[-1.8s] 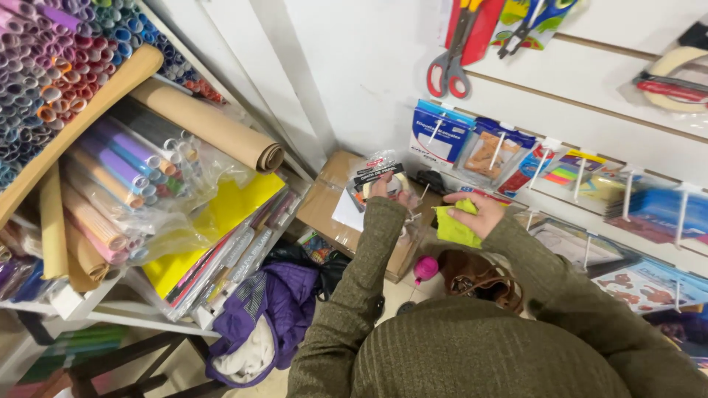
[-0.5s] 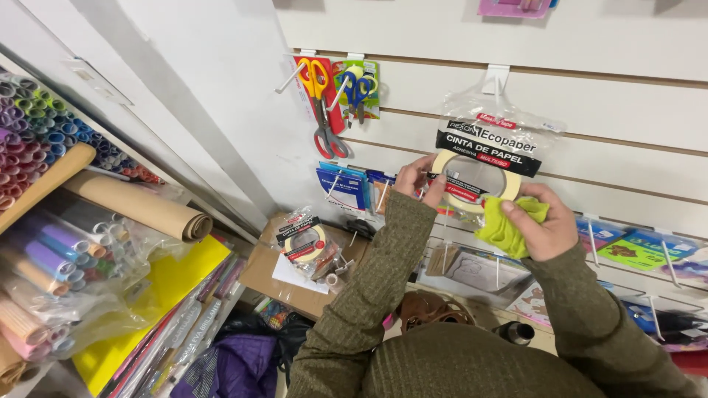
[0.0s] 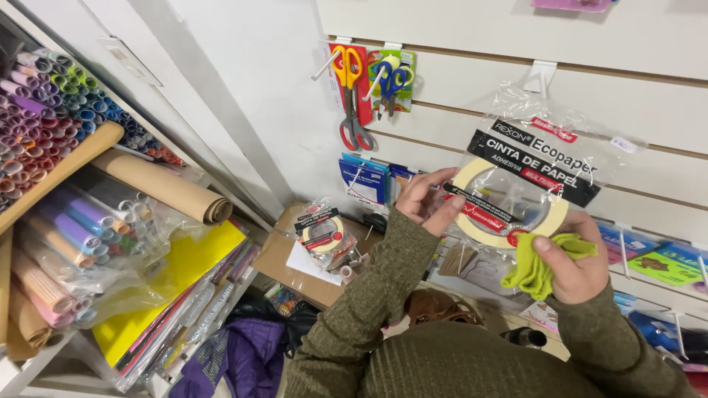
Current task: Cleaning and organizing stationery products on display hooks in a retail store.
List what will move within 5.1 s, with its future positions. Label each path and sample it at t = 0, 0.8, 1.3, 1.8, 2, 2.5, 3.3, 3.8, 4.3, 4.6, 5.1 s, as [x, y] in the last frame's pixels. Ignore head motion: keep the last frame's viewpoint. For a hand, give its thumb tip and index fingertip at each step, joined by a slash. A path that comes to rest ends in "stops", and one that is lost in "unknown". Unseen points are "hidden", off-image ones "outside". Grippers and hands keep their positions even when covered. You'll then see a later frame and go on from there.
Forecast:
yellow-green cleaning cloth: [540, 265] [389, 282] [369, 265] [414, 246] [469, 227] [536, 239] [444, 342] [400, 312] [380, 289] [383, 283] [408, 280]
bagged Ecopaper masking tape roll: [515, 188] [343, 257] [318, 238] [309, 237] stops
white display hook: [540, 78] [540, 78] [540, 78] [540, 78] [540, 78] [570, 33] [411, 310] [386, 292] hidden hidden hidden
left hand: [460, 203]/[452, 171] [345, 276]/[341, 271] [313, 265]/[300, 255] [390, 218]/[385, 201] [462, 186]/[464, 168] [561, 67]/[564, 44] [405, 303]/[407, 301] [373, 311]/[379, 305] [383, 320]/[388, 312] [383, 314]/[391, 309] [391, 281]/[394, 279]
right hand: [540, 244]/[548, 220] [376, 270]/[381, 257] [359, 256]/[364, 245] [409, 234]/[414, 224] [462, 215]/[470, 203] [540, 226]/[538, 213] [432, 326]/[434, 312] [386, 297]/[405, 299] [375, 266]/[381, 268] [373, 263]/[382, 264] [394, 271]/[398, 263]

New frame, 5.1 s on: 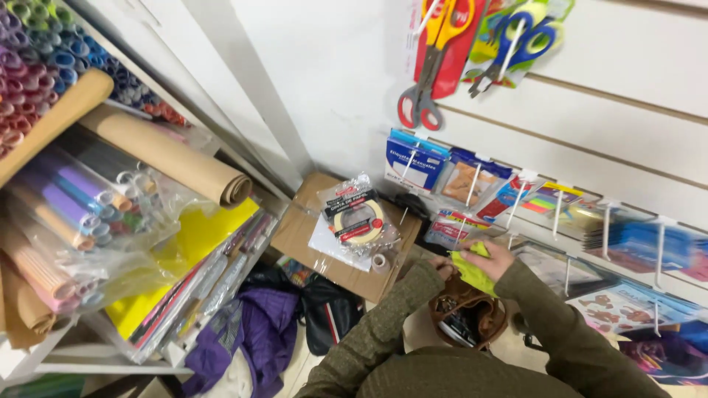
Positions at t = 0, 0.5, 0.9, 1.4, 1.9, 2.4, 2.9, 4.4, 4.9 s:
yellow-green cleaning cloth: [472, 269] [506, 221] [514, 231] [498, 249] [529, 292] [496, 314] [419, 259] [439, 194] [420, 236]
blue-handled scissors: [511, 46] [511, 46] [499, 31] [465, 80] [505, 246] [464, 287] [387, 227] hidden [376, 227]
pale yellow-handled scissors: [531, 19] [531, 19] [531, 19] [531, 19] [531, 19] [531, 19] [531, 19] [457, 152] [370, 208]
left hand: [449, 268]/[451, 264] [478, 109]/[472, 88] [482, 77]/[473, 64] [498, 111]/[487, 106] [485, 271]/[485, 272] [424, 297]/[423, 288] [364, 241]/[360, 234] [412, 188]/[413, 169] [357, 231]/[358, 233]
right hand: [457, 259]/[459, 248] [501, 204]/[504, 187] [509, 211]/[512, 198] [490, 233]/[491, 218] [521, 276]/[525, 248] [491, 295]/[496, 296] [411, 247]/[416, 241] [437, 173]/[446, 169] [409, 227]/[409, 214]

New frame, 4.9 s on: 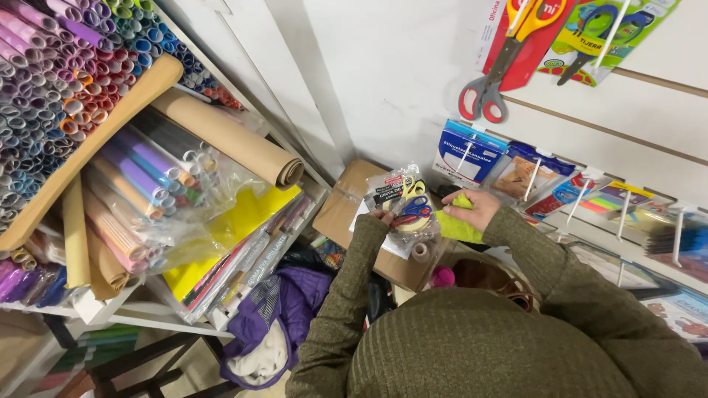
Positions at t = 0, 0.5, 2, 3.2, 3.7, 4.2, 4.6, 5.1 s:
yellow-green cleaning cloth: [457, 220] [467, 196] [542, 192] [508, 150] [607, 16] [476, 206] [478, 262] [473, 281]
white display hook: [614, 30] [614, 30] [614, 30] [614, 30] outside [479, 170] [464, 238] [458, 255]
scissors on green card: [597, 39] [597, 39] [554, 133] [403, 201] stops
left hand: [392, 213]/[392, 216] [397, 213]/[390, 213] [451, 178]/[451, 170] [426, 186]/[421, 180] [453, 167]/[455, 159] [446, 205]/[442, 176] [451, 261]/[450, 250] [450, 270]/[450, 279]
right hand: [447, 210]/[447, 198] [454, 187]/[458, 176] [549, 165]/[558, 156] [492, 144]/[504, 130] outside [477, 174]/[471, 173] [470, 238]/[474, 243] [465, 275]/[465, 267]

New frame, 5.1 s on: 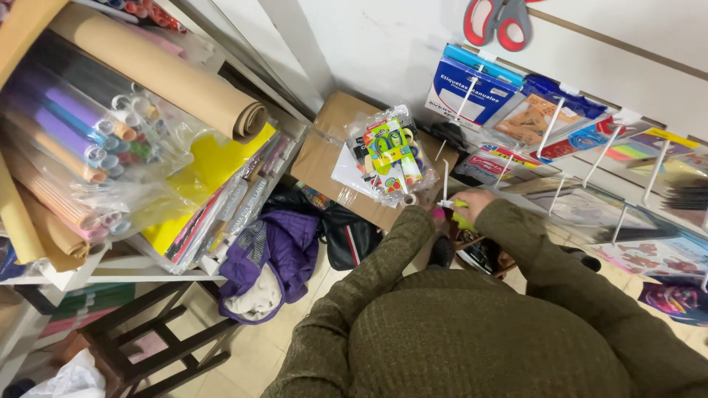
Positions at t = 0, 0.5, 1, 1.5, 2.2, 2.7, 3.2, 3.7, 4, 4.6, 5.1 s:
yellow-green cleaning cloth: [460, 216] [452, 196] [446, 179] [472, 180] [518, 93] [502, 101] [467, 121] [432, 173] [410, 221] [381, 216] [374, 212]
orange-yellow-handled scissors: hidden hidden hidden hidden outside outside outside [359, 94] [349, 158] [337, 158] [321, 108]
left hand: [437, 206]/[436, 213] [439, 220]/[437, 213] [440, 222]/[436, 217] [469, 169]/[473, 158] outside outside [494, 8]/outside [416, 127]/[404, 123] [397, 195]/[392, 191] [373, 192]/[366, 190] [363, 141]/[359, 129]
right hand: [453, 210]/[452, 202] [429, 178]/[435, 169] [444, 172]/[448, 160] [469, 167]/[472, 150] [515, 70]/[522, 50] [496, 79]/[500, 64] [459, 103]/[459, 88] [423, 160]/[428, 146] [396, 209]/[398, 204] [367, 205]/[375, 202] [361, 196]/[369, 190]

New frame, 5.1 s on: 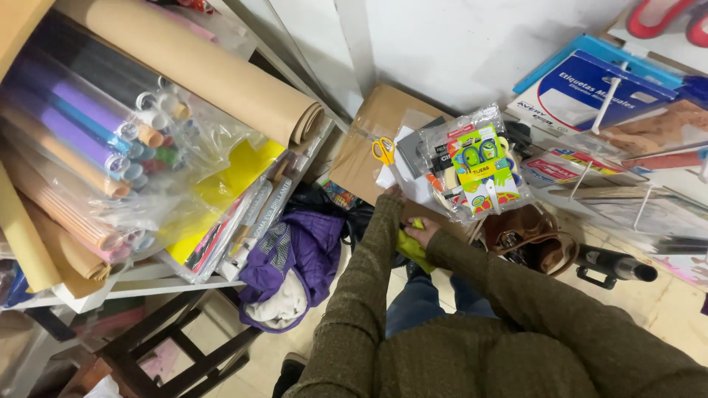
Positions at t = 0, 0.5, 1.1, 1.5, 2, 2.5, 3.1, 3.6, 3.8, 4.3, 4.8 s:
yellow-green cleaning cloth: [414, 245] [443, 270] [679, 16] [665, 80] [638, 147] [455, 198] [411, 263] [411, 264] [409, 265] stops
grey-red scissors on red card: [670, 17] [670, 17] outside outside outside [439, 156] [368, 197] [375, 175] [375, 170] stops
left hand: [409, 173]/[403, 158] [399, 149]/[393, 133] outside outside [579, 82]/[573, 44] [407, 191]/[397, 166] [379, 208]/[367, 207] [391, 196]/[376, 182] [398, 198]/[383, 180] [384, 180]/[372, 170] [372, 171]/[363, 168]
right hand: [400, 228]/[406, 220] [428, 262]/[419, 254] outside outside [692, 113]/[690, 115] [456, 176]/[465, 149] [402, 252]/[397, 234] [403, 252]/[398, 243] [403, 254]/[398, 245] [403, 256]/[397, 250] [405, 259]/[398, 254]

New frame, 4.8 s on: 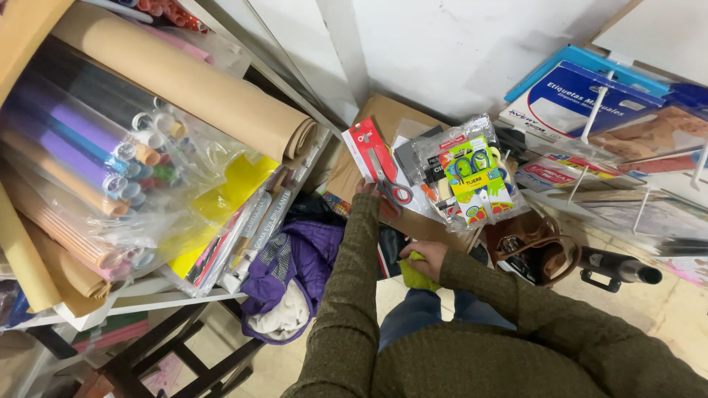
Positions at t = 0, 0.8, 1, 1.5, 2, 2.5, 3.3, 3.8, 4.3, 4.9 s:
yellow-green cleaning cloth: [416, 272] [449, 270] [555, 175] outside [629, 190] [573, 312] [486, 226] [482, 215] [507, 227] [614, 243]
white display hook: hidden hidden hidden hidden outside [564, 276] hidden hidden hidden hidden
grey-red scissors on red card: [376, 165] [389, 188] stops
left hand: [371, 172]/[362, 169] [381, 148]/[365, 132] [436, 96]/[434, 77] [545, 87]/[550, 49] [503, 171]/[501, 118] [529, 301]/[524, 284] [503, 264]/[496, 258] [505, 267]/[506, 260] [501, 271]/[508, 268] [586, 233]/[561, 218]
right hand: [409, 260]/[401, 256] [437, 262]/[428, 249] [542, 165]/[541, 146] outside [660, 120]/[640, 108] [566, 298]/[574, 268] [488, 217]/[484, 212] [471, 200]/[469, 189] [504, 215]/[508, 206] [649, 277]/[686, 260]

